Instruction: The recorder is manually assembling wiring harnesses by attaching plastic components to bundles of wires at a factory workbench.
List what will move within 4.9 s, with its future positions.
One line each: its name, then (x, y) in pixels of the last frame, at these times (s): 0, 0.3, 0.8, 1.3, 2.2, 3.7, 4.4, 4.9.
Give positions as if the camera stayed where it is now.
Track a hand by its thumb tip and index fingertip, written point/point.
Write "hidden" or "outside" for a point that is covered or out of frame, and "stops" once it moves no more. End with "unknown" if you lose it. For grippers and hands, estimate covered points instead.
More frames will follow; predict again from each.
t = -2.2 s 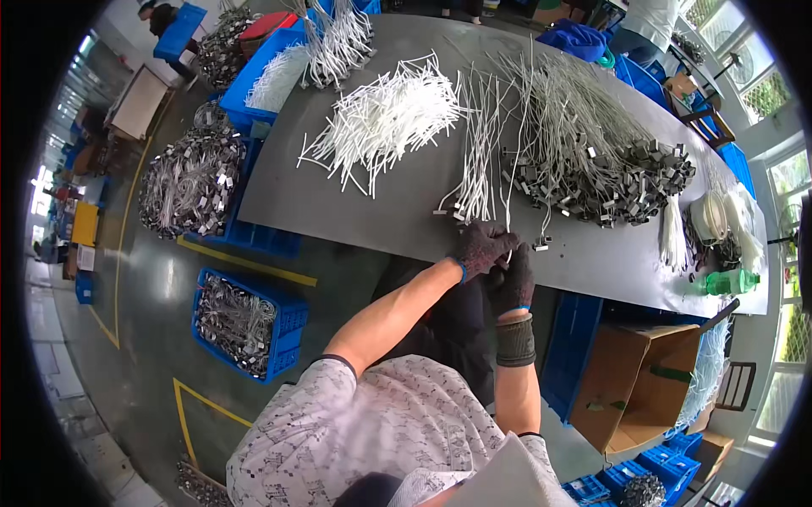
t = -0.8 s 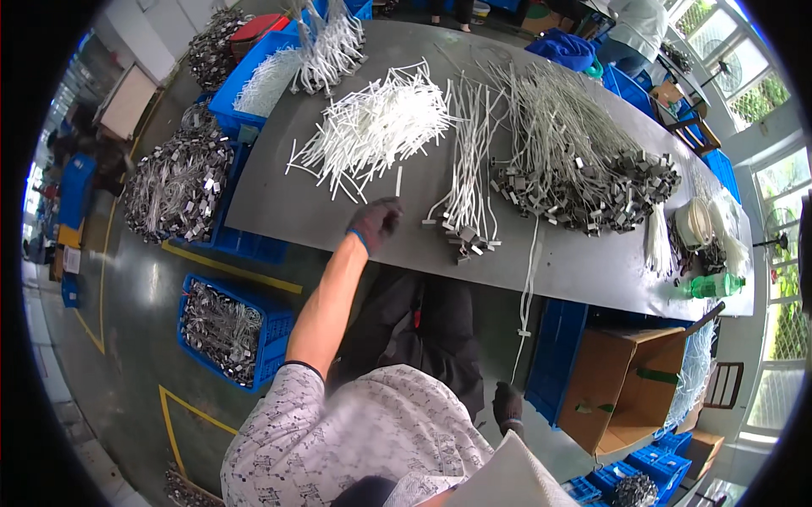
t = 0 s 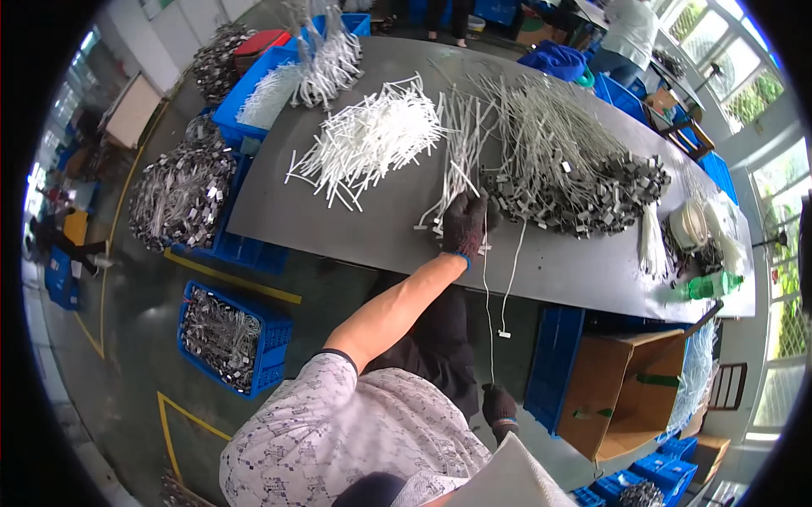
wire with metal clip: (490, 323) (483, 312) (509, 237) (489, 203) hidden hidden hidden hidden
white sleeve tube: (466, 179) (481, 175) (509, 237) (500, 245) hidden hidden hidden hidden
wire with metal clip: (519, 247) (519, 247) (519, 247) (519, 247) (517, 241) (483, 301) (483, 210) hidden
white sleeve tube: hidden hidden hidden hidden hidden (470, 186) (482, 254) hidden
left hand: (487, 201)/(490, 204) (474, 196)/(475, 200) (512, 271)/(506, 277) (506, 275)/(500, 277) (363, 197)/(351, 201) (483, 211)/(468, 218) (493, 282)/(488, 284) (443, 211)/(434, 213)
right hand: (489, 392)/(486, 388) (490, 387)/(485, 382) (507, 300)/(497, 299) (491, 288)/(516, 260) (492, 316)/(496, 310) (487, 374)/(488, 373) (501, 276)/(478, 271) (550, 214)/(557, 206)

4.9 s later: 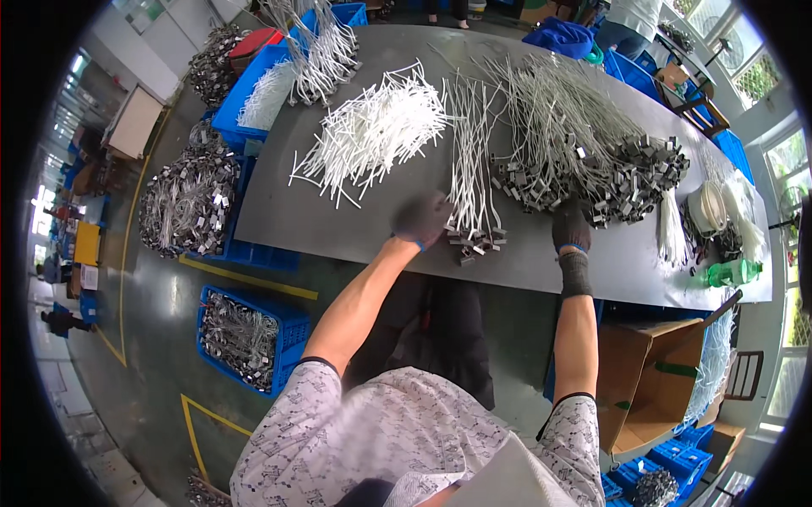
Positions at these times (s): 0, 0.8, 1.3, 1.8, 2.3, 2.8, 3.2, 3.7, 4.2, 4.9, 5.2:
wire with metal clip: hidden (559, 284) (494, 272) (501, 285) (497, 293) (506, 220) (503, 158) hidden hidden hidden hidden
white sleeve tube: hidden (376, 190) (463, 172) (474, 170) (466, 167) (504, 253) (497, 231) hidden hidden hidden hidden
bundle of white-sleeved wires: (471, 184) (471, 184) (471, 184) (471, 184) (471, 184) (471, 184) (471, 184) (462, 175) (459, 175) (448, 222) (434, 218)
left hand: (451, 209)/(442, 211) (377, 209)/(377, 211) (480, 191)/(482, 194) (483, 197)/(483, 199) (472, 184)/(477, 188) (507, 237)/(503, 242) (502, 258)/(499, 261) (453, 199)/(441, 201) (463, 210)/(456, 214) (499, 224)/(499, 224) (529, 235)/(478, 167)
right hand: (563, 205)/(571, 196) (534, 367)/(535, 368) (502, 349)/(500, 345) (507, 364)/(505, 361) (504, 371)/(503, 368) (503, 320)/(503, 313) (522, 252)/(500, 244) (484, 202)/(494, 199) (460, 195)/(464, 205) (497, 266)/(496, 270) (486, 240)/(482, 224)

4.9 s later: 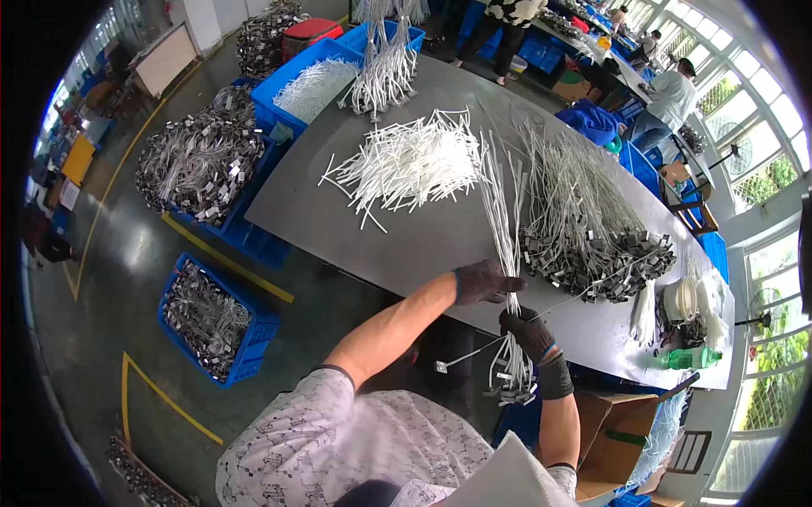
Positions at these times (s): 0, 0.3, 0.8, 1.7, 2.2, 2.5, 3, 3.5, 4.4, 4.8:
bundle of white-sleeved wires: (510, 273) (528, 267) (506, 220) (495, 222) (490, 216) (492, 218) (513, 236) (523, 245) (538, 264) (515, 259)
white tie strip: hidden hidden hidden hidden hidden (627, 324) (608, 314) (611, 310) (558, 282) (490, 264)
white tie strip: hidden hidden hidden hidden hidden (630, 325) (614, 309) stops
left hand: (522, 281)/(515, 282) (558, 297)/(526, 231) (534, 177)/(526, 175) (510, 174)/(511, 186) (514, 166)/(517, 183) (513, 172)/(513, 187) (522, 202)/(521, 211) (531, 215)/(524, 225) (544, 231)/(547, 227) (520, 240)/(504, 227)
right hand: (507, 317)/(504, 321) (510, 293)/(509, 278) (532, 280)/(551, 264) (618, 345)/(622, 344) (630, 342)/(631, 343) (610, 345)/(613, 344) (602, 349)/(599, 350) (587, 323)/(591, 326) (537, 284)/(538, 282) (494, 291)/(488, 292)

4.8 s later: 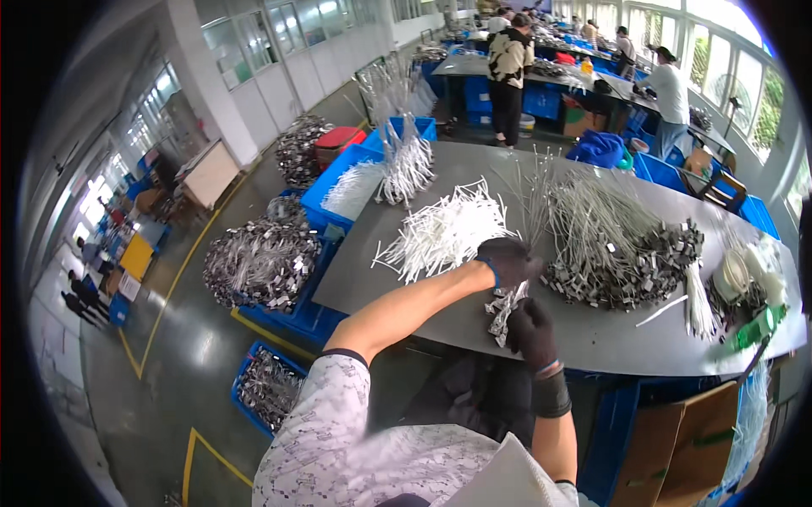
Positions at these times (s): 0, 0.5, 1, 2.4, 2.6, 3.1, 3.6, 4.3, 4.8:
bundle of white-sleeved wires: (520, 273) (524, 275) (538, 279) (532, 275) (533, 275) (532, 275) (540, 276) (536, 274) (534, 273)
white tie strip: (518, 294) (508, 290) (538, 282) (527, 282) (528, 279) (531, 275) (536, 281) (531, 279) (530, 278)
left hand: (533, 264)/(519, 258) (547, 268)/(536, 283) (528, 280)/(519, 274) (551, 256)/(548, 258) (544, 267)/(546, 262) (519, 257)/(517, 264) (551, 254)/(552, 257) (549, 267)/(544, 256) (526, 265)/(518, 271)
right hand: (516, 308)/(512, 311) (533, 300)/(530, 296) (556, 309)/(551, 304) (548, 274)/(541, 275) (548, 279)/(544, 269) (555, 285)/(556, 282) (563, 257)/(564, 248) (549, 275)/(545, 266) (551, 279)/(547, 279)

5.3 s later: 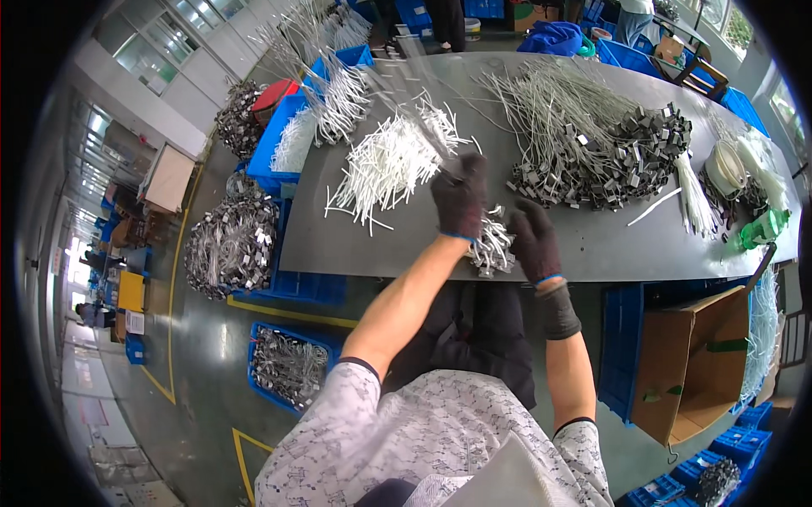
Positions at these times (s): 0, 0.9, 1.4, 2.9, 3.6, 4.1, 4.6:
bundle of white-sleeved wires: (467, 190) (198, 224) (178, 225) (321, 105) (317, 121) stops
left hand: (477, 159)/(479, 163) (165, 136)/(187, 140) (103, 188)/(123, 192) (307, 111)/(287, 110) (372, 225)/(365, 221) (438, 234)/(442, 238) (447, 233)/(449, 235)
right hand: (521, 218)/(521, 208) (495, 240)/(496, 233) (496, 242)/(499, 234) (466, 231)/(464, 220) (441, 227)/(441, 214) (551, 230)/(557, 223) (558, 218)/(565, 217)

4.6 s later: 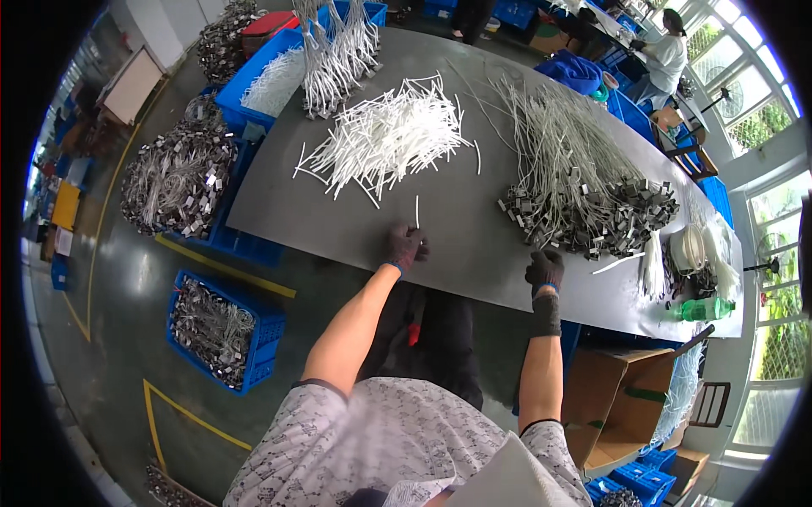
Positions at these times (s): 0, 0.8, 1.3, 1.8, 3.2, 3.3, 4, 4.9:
white sleeve tube: (417, 212) (439, 208) (473, 178) (489, 189) (480, 231) stops
wire with metal clip: hidden (519, 328) (499, 290) (499, 270) (493, 176) stops
white sleeve tube: (478, 157) (478, 157) (478, 157) (478, 157) (478, 157) (478, 157) (478, 203) (456, 176)
wire with metal clip: hidden hidden hidden hidden hidden hidden (506, 331) (491, 299)
left hand: (424, 232)/(424, 234) (445, 230)/(445, 231) (484, 192)/(486, 195) (497, 209)/(496, 216) (479, 171)/(473, 174) (484, 169)/(478, 171) (476, 218)/(475, 220) (468, 188)/(470, 187)
right hand: (536, 250)/(541, 249) (486, 410)/(486, 410) (492, 375)/(492, 377) (487, 375)/(485, 371) (560, 174)/(561, 172) (568, 180)/(569, 180) (481, 418)/(481, 415) (486, 378)/(486, 380)

